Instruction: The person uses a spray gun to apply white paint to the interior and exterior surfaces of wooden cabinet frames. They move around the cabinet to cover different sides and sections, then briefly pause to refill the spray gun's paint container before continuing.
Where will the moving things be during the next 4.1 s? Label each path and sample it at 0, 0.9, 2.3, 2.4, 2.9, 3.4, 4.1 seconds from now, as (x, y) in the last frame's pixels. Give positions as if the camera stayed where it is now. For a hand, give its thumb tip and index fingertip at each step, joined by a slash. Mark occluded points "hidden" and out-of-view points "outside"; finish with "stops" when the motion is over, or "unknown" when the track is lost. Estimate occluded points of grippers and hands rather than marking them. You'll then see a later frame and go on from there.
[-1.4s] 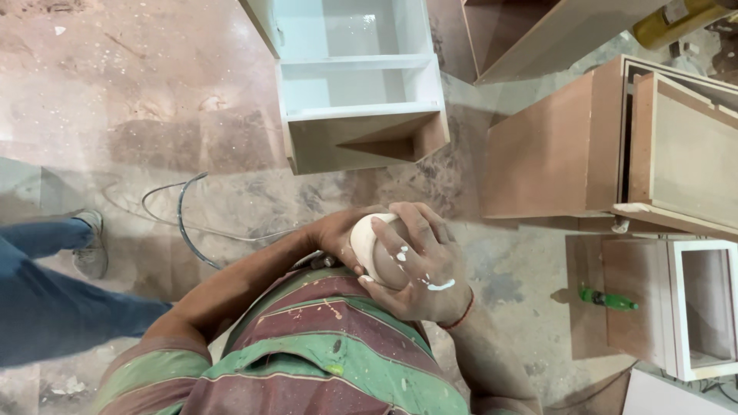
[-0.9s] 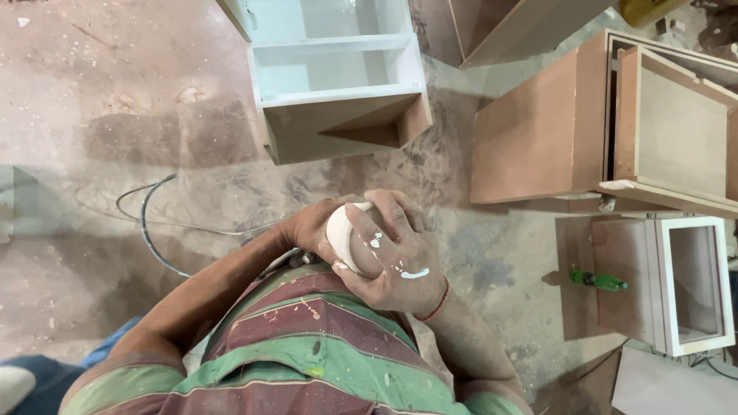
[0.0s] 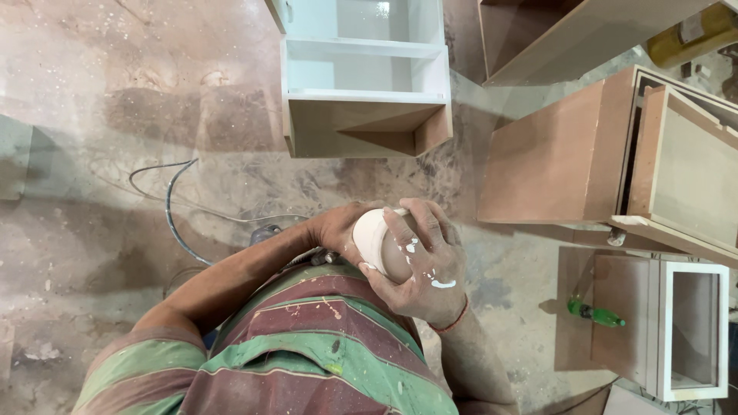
spray gun with white paint cup: (383, 242) (402, 195) (545, 79) (542, 72) (473, 80) (436, 26) outside
blue-grey air hose: (173, 228) (173, 228) (273, 225) (262, 220) (224, 219) (250, 204) (265, 191)
left hand: (365, 271)/(395, 217) (390, 230)/(397, 158) (269, 236)/(270, 219) (240, 236)/(237, 219) (200, 213)/(192, 218) (208, 196)/(199, 202) (216, 191)/(205, 198)
right hand: (367, 263)/(386, 213) (410, 229)/(421, 211) (520, 73)/(556, 47) (511, 64)/(547, 37) (414, 110)/(426, 94) (397, 59)/(405, 51) (386, 25)/(394, 19)

